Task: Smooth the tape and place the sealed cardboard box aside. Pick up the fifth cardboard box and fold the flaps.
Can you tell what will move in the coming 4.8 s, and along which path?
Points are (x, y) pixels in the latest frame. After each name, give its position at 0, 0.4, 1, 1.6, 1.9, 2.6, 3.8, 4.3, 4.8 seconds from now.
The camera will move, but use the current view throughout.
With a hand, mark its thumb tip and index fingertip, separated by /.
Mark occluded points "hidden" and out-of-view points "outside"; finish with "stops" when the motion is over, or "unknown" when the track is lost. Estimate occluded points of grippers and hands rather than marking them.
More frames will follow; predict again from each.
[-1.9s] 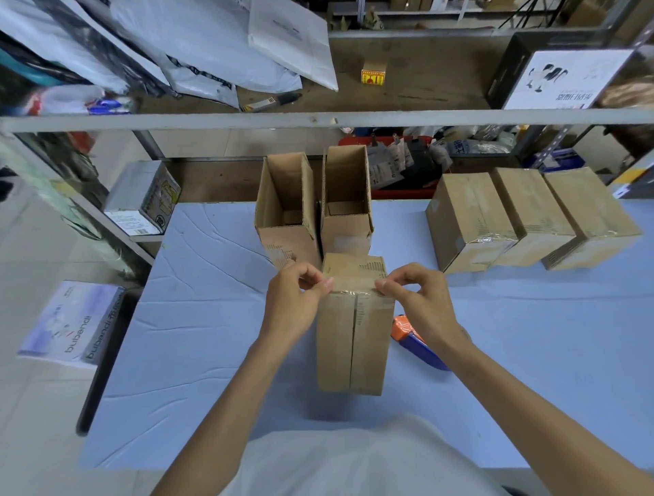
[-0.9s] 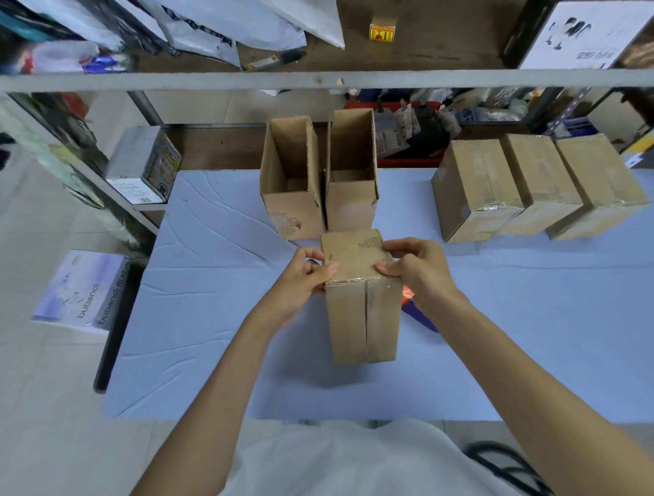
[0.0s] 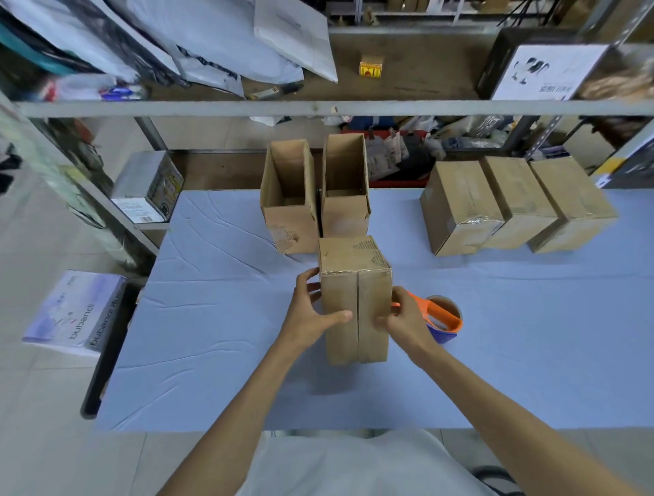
taped cardboard box: (356, 300) (398, 268) (426, 205) (407, 196) (411, 194) (410, 200) stops
brown cardboard box: (345, 186) (345, 186) (345, 186) (345, 186) (345, 186) (354, 191) (328, 301) (336, 304) (341, 302)
left hand: (355, 313)/(323, 268) (394, 267)/(372, 231) (428, 206)/(417, 187) (417, 206)/(400, 179) (417, 198)/(408, 170) (375, 195)/(370, 196) (285, 300)/(270, 268) (286, 288)/(277, 271) (296, 297)/(293, 271)
right hand: (377, 320)/(374, 295) (418, 283)/(430, 268) (447, 202)/(454, 177) (422, 200)/(439, 176) (425, 201)/(439, 183) (435, 216)/(441, 196) (378, 301)/(381, 287) (391, 306)/(381, 275) (390, 298)/(393, 273)

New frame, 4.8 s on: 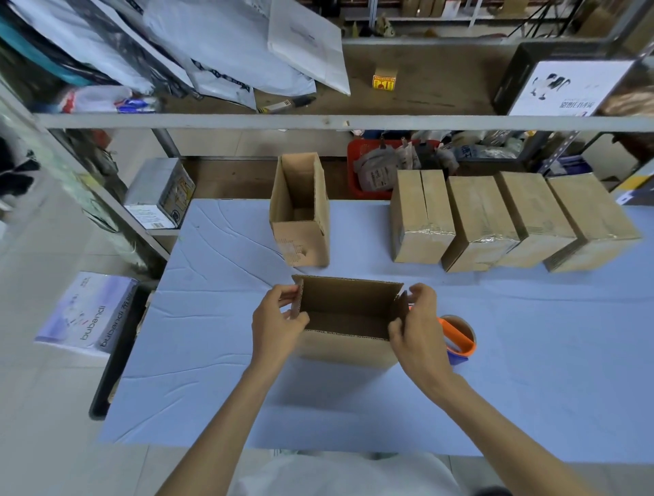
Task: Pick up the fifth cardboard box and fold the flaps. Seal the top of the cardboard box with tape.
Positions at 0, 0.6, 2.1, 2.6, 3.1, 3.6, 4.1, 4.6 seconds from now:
brown cardboard box: (348, 320) (347, 318) (348, 323) (349, 323) (349, 323) (354, 325) (360, 325) (399, 343)
orange and blue tape dispenser: (448, 336) (448, 336) (448, 336) (448, 336) (448, 336) (439, 332) (443, 306) (395, 300)
left hand: (303, 316)/(300, 290) (317, 314)/(308, 289) (310, 311)/(300, 302) (307, 302)/(299, 307) (313, 305)/(301, 298) (317, 310)/(305, 303) (322, 311)/(310, 302) (368, 311)/(356, 309)
right hand: (399, 321)/(403, 295) (379, 313)/(382, 301) (390, 323)/(394, 297) (386, 309)/(398, 296) (382, 309)/(399, 301) (435, 356)/(449, 342) (458, 314)/(457, 312) (398, 325)/(400, 290)

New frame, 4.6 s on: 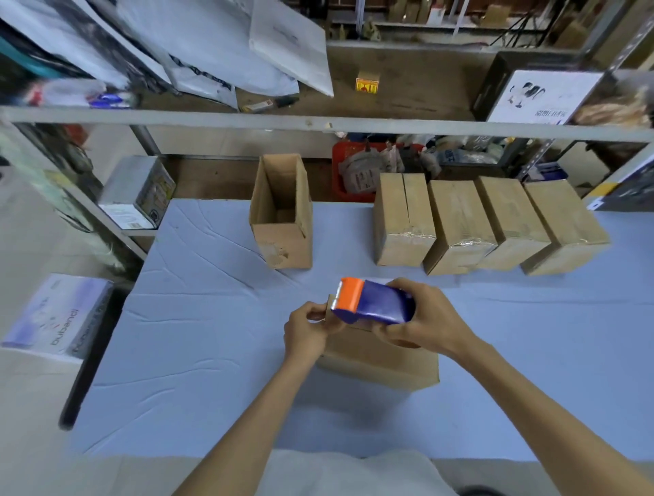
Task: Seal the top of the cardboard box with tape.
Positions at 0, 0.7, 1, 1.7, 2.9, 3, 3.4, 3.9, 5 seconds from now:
orange and blue tape dispenser: (375, 304) (365, 308) (368, 308) (366, 313) (394, 323) (391, 319) (384, 320) (378, 320) (374, 324)
left hand: (348, 315)/(336, 313) (324, 290)/(335, 297) (330, 299)/(338, 301) (335, 314)/(333, 307) (298, 313)/(304, 311) (308, 306)/(308, 307) (309, 310)/(306, 310) (309, 314)/(306, 314) (315, 315)/(316, 310)
right hand: (377, 329)/(380, 294) (369, 334)/(369, 294) (371, 334)/(372, 293) (371, 339)/(371, 296) (398, 347)/(399, 310) (393, 343)/(398, 309) (388, 341)/(390, 308) (386, 337)/(388, 312) (383, 342)/(384, 310)

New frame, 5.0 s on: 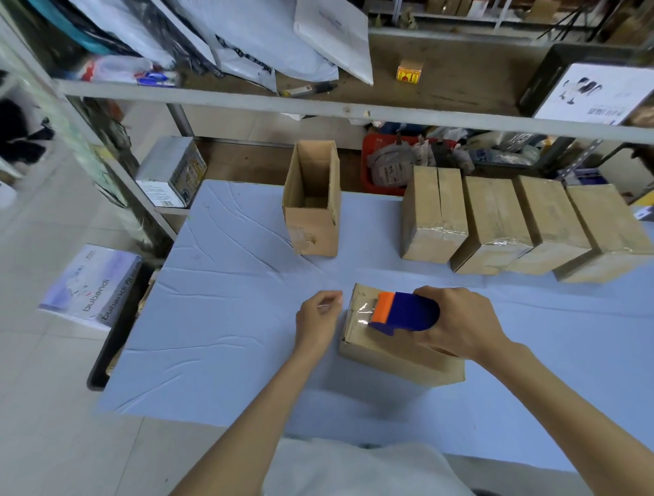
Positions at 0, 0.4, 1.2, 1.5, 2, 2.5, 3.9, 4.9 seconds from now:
brown cardboard box: (401, 339) (402, 339) (365, 328) (376, 331) (379, 329) (340, 325) (315, 320) (318, 322)
orange and blue tape dispenser: (405, 313) (404, 314) (366, 305) (384, 310) (455, 329) (406, 323) (426, 326) (454, 327)
left hand: (341, 301)/(342, 296) (359, 302)/(349, 301) (329, 298)/(318, 295) (338, 302)/(328, 298) (338, 301)/(331, 299) (297, 301)/(289, 298) (319, 307)/(328, 297) (319, 310)/(329, 299)
right hand: (410, 333)/(412, 301) (400, 331)/(408, 297) (361, 309)/(351, 270) (379, 317)/(368, 276) (456, 346)/(441, 294) (412, 332)/(393, 287) (427, 350)/(413, 297) (454, 348)/(433, 299)

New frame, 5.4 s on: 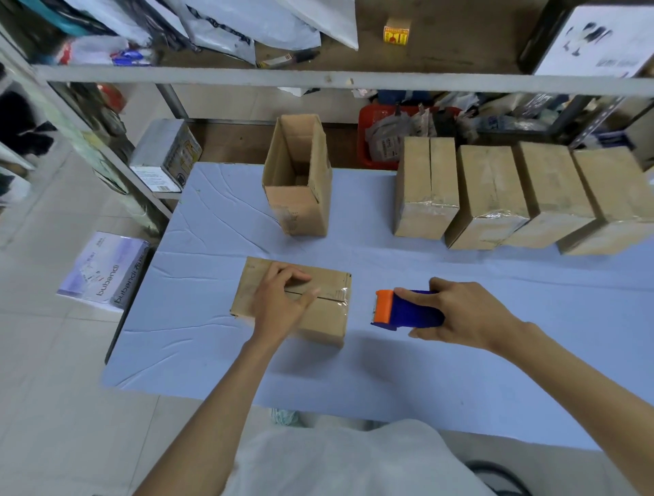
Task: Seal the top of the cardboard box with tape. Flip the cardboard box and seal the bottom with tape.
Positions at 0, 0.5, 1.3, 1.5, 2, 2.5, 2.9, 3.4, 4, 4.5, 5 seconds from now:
brown cardboard box: (292, 301) (293, 301) (291, 300) (292, 299) (295, 297) (307, 316) (301, 322) stops
orange and blue tape dispenser: (411, 311) (379, 308) (390, 316) (402, 294) (408, 288) (402, 285) (410, 288) (389, 297) (380, 294) (381, 290) (376, 277)
left hand: (317, 289)/(310, 281) (318, 289)/(310, 280) (318, 287)/(313, 280) (316, 287)/(312, 277) (323, 287)/(323, 264) (362, 308)/(314, 261) (355, 314)/(301, 260) (342, 260)/(355, 269) (336, 271)/(341, 270) (331, 272)/(336, 264) (324, 272)/(335, 269)
right hand: (408, 324)/(394, 274) (377, 307)/(356, 272) (389, 326)/(376, 292) (392, 317)/(397, 266) (398, 313)/(413, 261) (399, 306)/(414, 277) (402, 308)/(421, 285) (388, 326)/(395, 281) (378, 323)/(388, 276) (374, 317)/(386, 273) (371, 305)/(384, 261)

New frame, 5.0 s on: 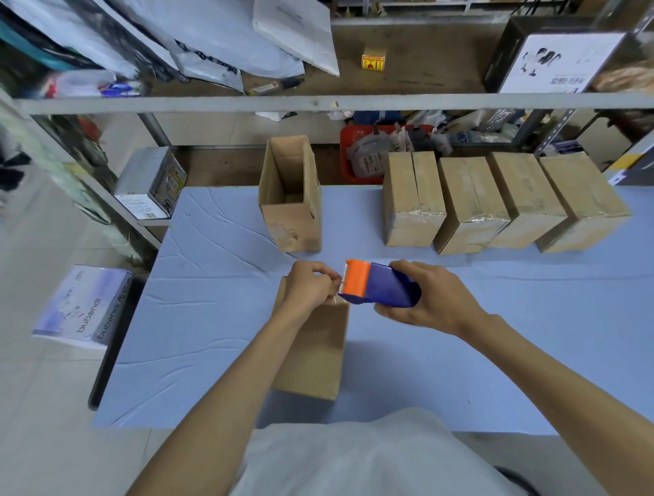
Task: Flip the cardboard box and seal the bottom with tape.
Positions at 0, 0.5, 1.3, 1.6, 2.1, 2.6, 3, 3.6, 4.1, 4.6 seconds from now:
brown cardboard box: (310, 340) (310, 340) (310, 340) (310, 340) (310, 340) (310, 340) (308, 337) (319, 331) (325, 336) (303, 330)
orange and blue tape dispenser: (380, 284) (422, 292) (416, 291) (415, 289) (413, 291) (413, 291) (411, 291) (408, 290) (388, 282) (357, 276)
left hand: (328, 284)/(339, 280) (332, 279)/(333, 278) (340, 284)/(334, 278) (343, 280)/(331, 270) (341, 283)/(331, 272) (343, 282)/(328, 264) (344, 283)/(320, 267) (359, 299)/(312, 259) (343, 294)/(319, 265) (354, 318)/(315, 266)
right hand: (378, 311)/(386, 268) (420, 319)/(427, 277) (416, 316)/(421, 276) (417, 313)/(421, 273) (414, 314)/(419, 273) (413, 313)/(418, 272) (411, 312)/(415, 270) (407, 312)/(415, 275) (383, 300)/(392, 265) (351, 285)/(351, 240)

